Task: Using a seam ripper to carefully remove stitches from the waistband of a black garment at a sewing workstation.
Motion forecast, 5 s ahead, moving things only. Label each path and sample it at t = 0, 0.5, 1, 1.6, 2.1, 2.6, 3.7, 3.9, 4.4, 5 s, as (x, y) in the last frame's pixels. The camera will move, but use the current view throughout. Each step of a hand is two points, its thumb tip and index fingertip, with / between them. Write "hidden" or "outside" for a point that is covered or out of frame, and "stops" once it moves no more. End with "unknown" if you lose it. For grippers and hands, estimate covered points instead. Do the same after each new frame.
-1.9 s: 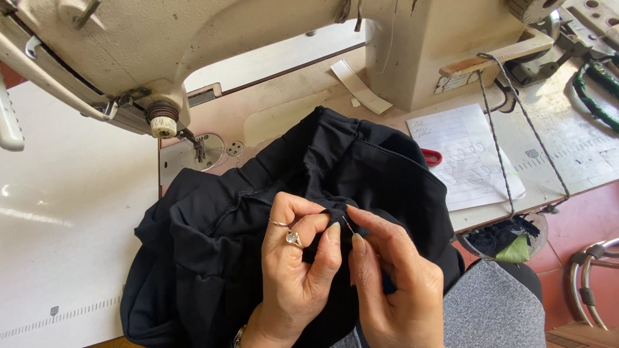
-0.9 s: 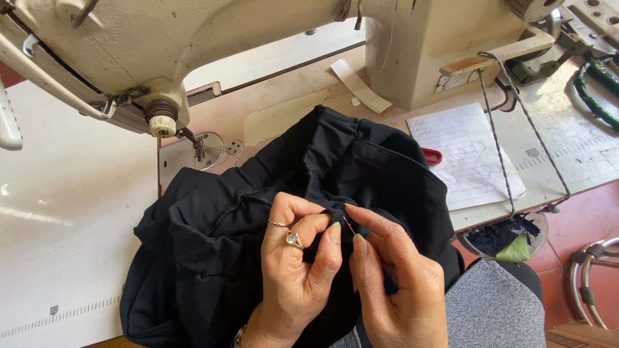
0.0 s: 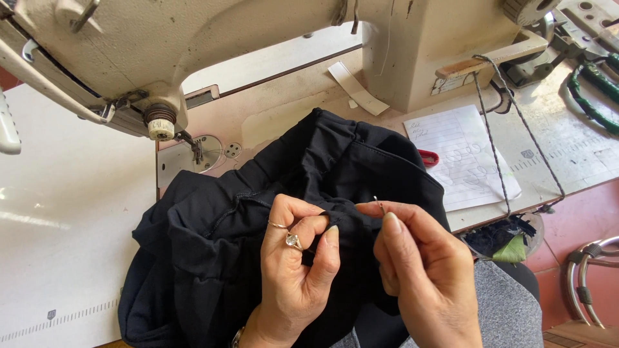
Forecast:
blue-handled seam ripper: (383, 211) (355, 235) (353, 235) (358, 233) (354, 235) (356, 233) (363, 218) (387, 236) (436, 191) (378, 214)
right hand: (389, 218)/(360, 210) (364, 242)/(347, 215) (361, 243)/(346, 217) (367, 241)/(347, 215) (363, 241)/(344, 216) (365, 241)/(347, 216) (371, 222)/(347, 216) (360, 230)/(361, 214) (412, 182)/(415, 189) (352, 215)/(361, 219)

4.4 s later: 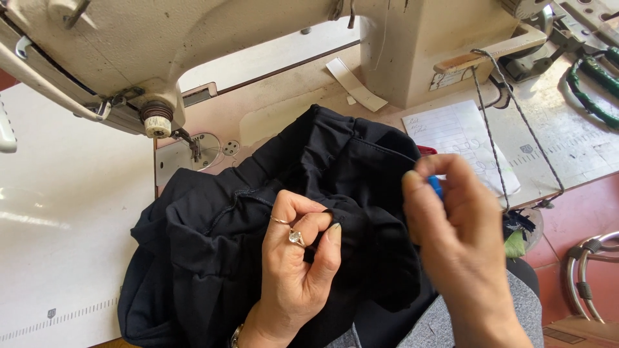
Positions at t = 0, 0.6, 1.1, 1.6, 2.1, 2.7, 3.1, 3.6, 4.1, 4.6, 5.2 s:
blue-handled seam ripper: (434, 186) (376, 209) (378, 215) (355, 228) (354, 227) (364, 214) (352, 232) (353, 232) (350, 229) (363, 224) (387, 203)
right hand: (410, 177)/(412, 185) (350, 211)/(359, 215) (392, 224)/(358, 210) (362, 235)/(344, 212) (361, 236)/(344, 214) (371, 225)/(350, 215) (359, 239)/(344, 216) (362, 240)/(345, 218) (358, 240)/(349, 221) (375, 233)/(357, 222) (361, 204)/(370, 214)

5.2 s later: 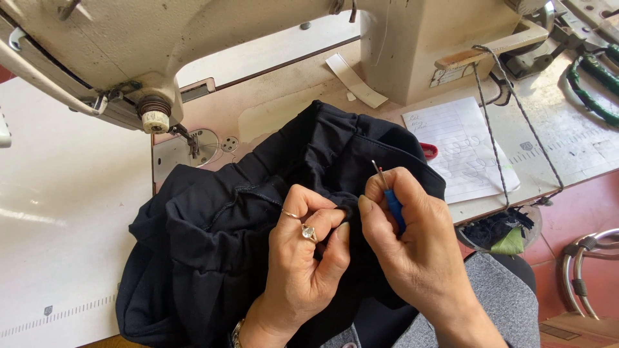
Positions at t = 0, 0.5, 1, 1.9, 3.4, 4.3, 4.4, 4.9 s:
blue-handled seam ripper: (391, 199) (441, 204) (409, 217) (446, 202) (362, 229) (359, 227) (368, 222) (362, 230)
left hand: (345, 226)/(349, 226) (338, 227)/(343, 232) (341, 229)/(347, 231) (324, 226)/(333, 234) (337, 225)/(344, 220) stops
right hand: (364, 200)/(373, 210) (405, 193)/(407, 202) (362, 221)/(369, 221) (416, 197)/(409, 207) (369, 242)/(354, 209) (369, 236)/(356, 212) (375, 235)/(356, 209) (371, 241)/(356, 207)

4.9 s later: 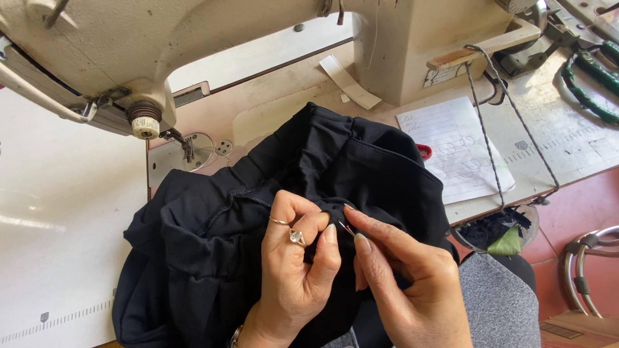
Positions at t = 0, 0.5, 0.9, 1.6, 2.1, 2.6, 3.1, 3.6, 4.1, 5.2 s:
blue-handled seam ripper: (352, 233) (351, 234) (350, 233) (349, 233) (347, 232) (347, 230) (348, 232) (372, 211) (372, 223) (456, 190)
left hand: (328, 229)/(334, 228) (330, 230)/(338, 226) (330, 232)/(336, 227) (328, 230)/(334, 228) (329, 231)/(335, 225) (328, 229)/(336, 226) (328, 229)/(336, 226) (333, 230)/(337, 229) (339, 231)/(343, 231) (334, 231)/(338, 244)
right hand: (361, 244)/(346, 210) (362, 245)/(345, 212) (358, 244)/(343, 213) (355, 244)/(343, 212) (353, 243)/(347, 213) (353, 239)/(347, 210) (354, 243)/(348, 214) (375, 222)/(358, 210) (353, 222)/(358, 228) (424, 190)/(433, 202)

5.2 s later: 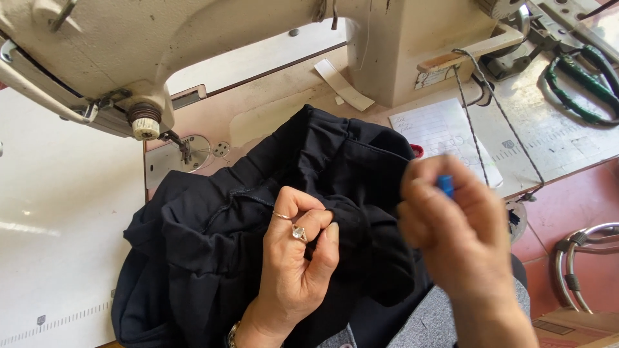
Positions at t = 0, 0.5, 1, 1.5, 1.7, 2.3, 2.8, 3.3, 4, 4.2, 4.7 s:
blue-handled seam ripper: (445, 185) (377, 224) (433, 209) (396, 226) (372, 227) (449, 201) (365, 220) (392, 220) (395, 223) (388, 222) (390, 215)
left hand: (330, 226)/(335, 239) (332, 227)/(336, 231) (332, 229)/(336, 236) (332, 229)/(335, 234) (332, 230)/(339, 231) (311, 228)/(321, 239) (325, 228)/(332, 234) (327, 227)/(332, 230) (332, 227)/(336, 230) stops
right hand: (415, 185)/(424, 197) (348, 221)/(358, 231) (400, 207)/(407, 208) (355, 225)/(366, 232) (354, 219)/(357, 218) (413, 203)/(422, 209) (347, 217)/(354, 220) (356, 223)/(366, 217) (350, 223)/(357, 226) (353, 213)/(362, 224) (367, 206)/(372, 220)

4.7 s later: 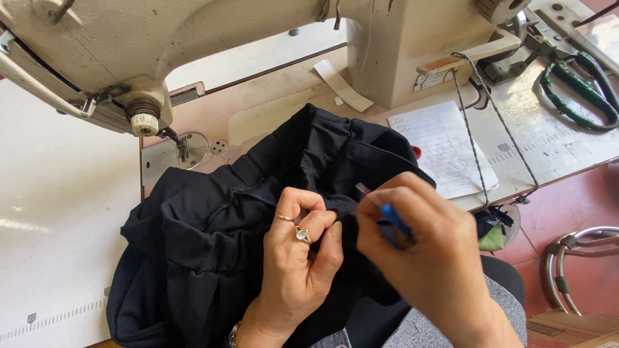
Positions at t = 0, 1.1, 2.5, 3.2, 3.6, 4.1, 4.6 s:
blue-handled seam ripper: (391, 214) (382, 222) (392, 228) (394, 224) (391, 228) (384, 226) (399, 222)
right hand: (368, 204)/(372, 218) (361, 214)/(365, 222) (361, 221)/(365, 229) (372, 218)/(376, 223) (359, 220)/(368, 228) (361, 220)/(369, 231) (359, 225)/(369, 231)

